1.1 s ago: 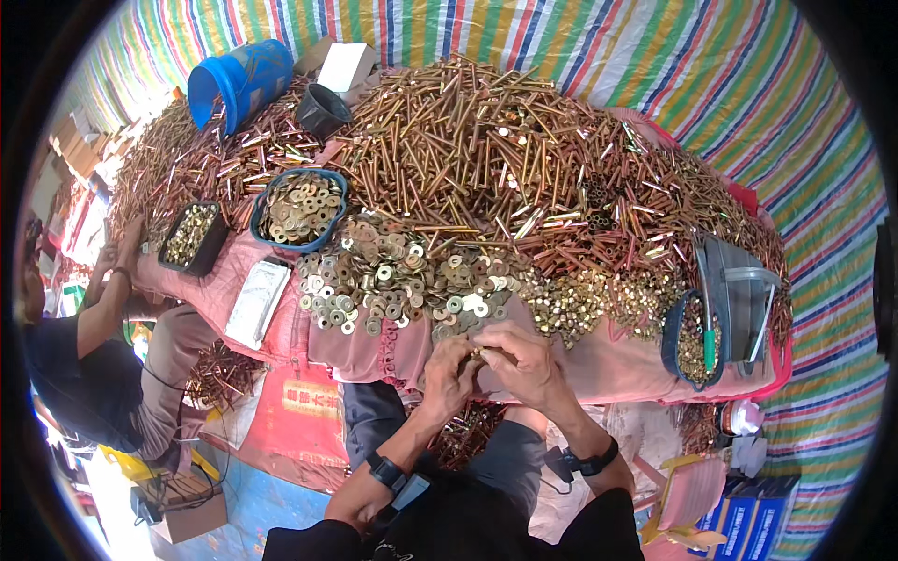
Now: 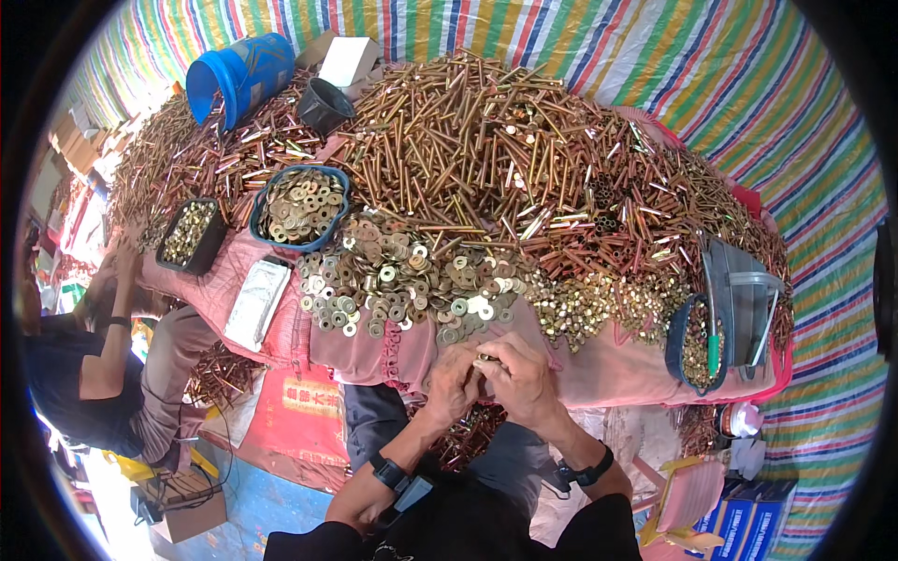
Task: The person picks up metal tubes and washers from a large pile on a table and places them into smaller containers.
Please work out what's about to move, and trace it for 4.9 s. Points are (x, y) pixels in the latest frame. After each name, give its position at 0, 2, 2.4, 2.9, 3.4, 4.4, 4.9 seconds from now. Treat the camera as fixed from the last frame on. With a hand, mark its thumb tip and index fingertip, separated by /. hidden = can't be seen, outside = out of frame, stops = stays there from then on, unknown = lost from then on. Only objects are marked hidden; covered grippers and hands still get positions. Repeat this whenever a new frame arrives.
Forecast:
left hand: (480, 366)/(482, 355) (479, 365)/(481, 355) (480, 366)/(482, 351) (479, 368)/(481, 352) (478, 367)/(481, 355) (476, 370)/(479, 356) (453, 374)/(446, 354)
right hand: (480, 363)/(483, 347) (479, 361)/(482, 349) (482, 368)/(477, 353) (484, 369)/(471, 348) (468, 368)/(484, 356) (469, 366)/(490, 359) (492, 383)/(514, 383)

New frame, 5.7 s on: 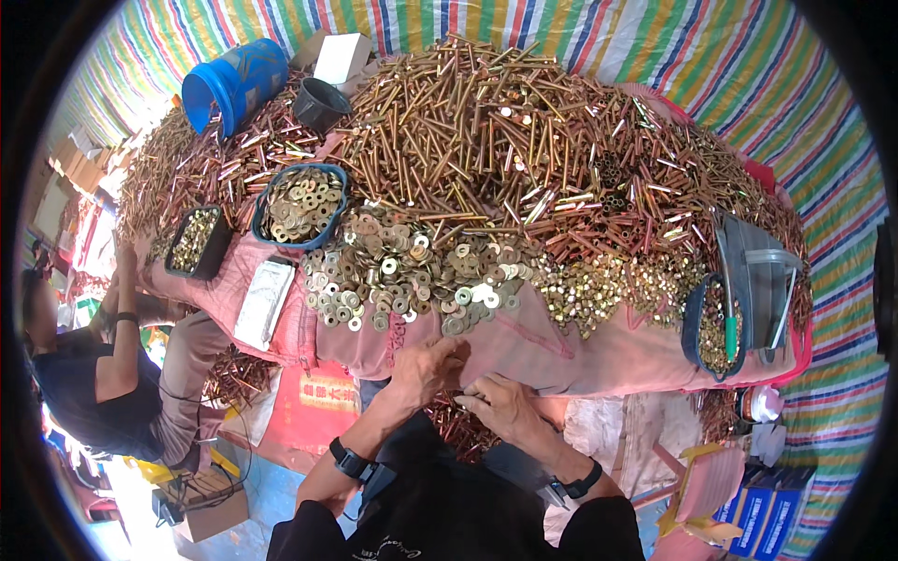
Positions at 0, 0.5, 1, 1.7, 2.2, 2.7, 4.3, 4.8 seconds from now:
bunch of long brass-colored bolts: hidden hidden hidden hidden hidden (380, 162) (470, 309) (485, 302)
left hand: (456, 365)/(456, 355) (467, 345)/(460, 332) (474, 344)/(469, 333) (474, 352)/(470, 349) (474, 355)/(468, 352) (469, 356)/(468, 349) (412, 268)/(472, 280) (456, 278)/(495, 279)
right hand: (462, 402)/(473, 394) (472, 290)/(486, 287) (375, 191)/(399, 148) (383, 198)/(381, 156) (377, 196)/(378, 139) (376, 199)/(380, 165) (482, 298)/(467, 278) (500, 295)/(482, 279)

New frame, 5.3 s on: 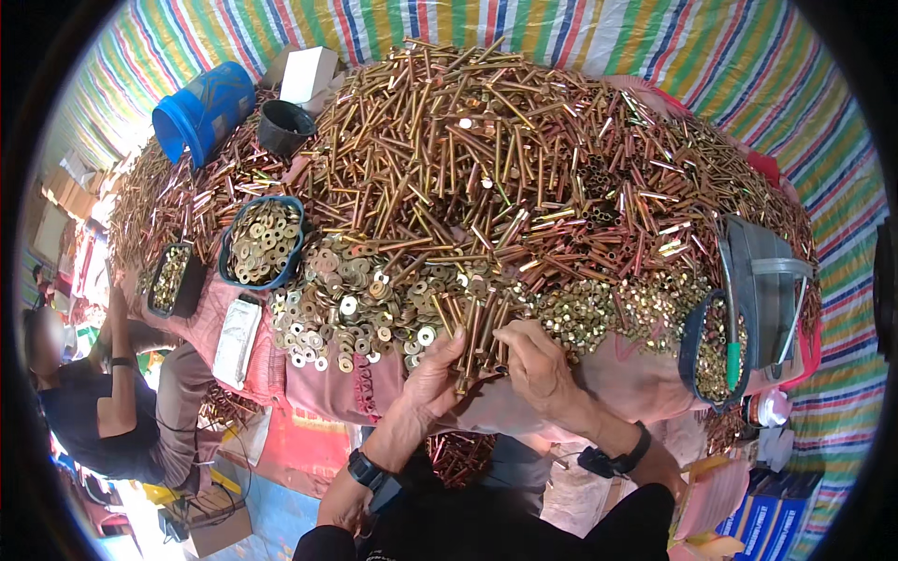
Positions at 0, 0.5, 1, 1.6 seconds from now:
bunch of long brass-colored bolts: (474, 341) (470, 345) (444, 340) (449, 357)
left hand: (459, 332)/(476, 324) (479, 358)/(483, 341) (473, 355)/(453, 327) (474, 374)/(453, 348)
right hand: (516, 358)/(498, 334) (495, 374)/(486, 359) (472, 366)/(479, 341) (472, 381)/(472, 359)

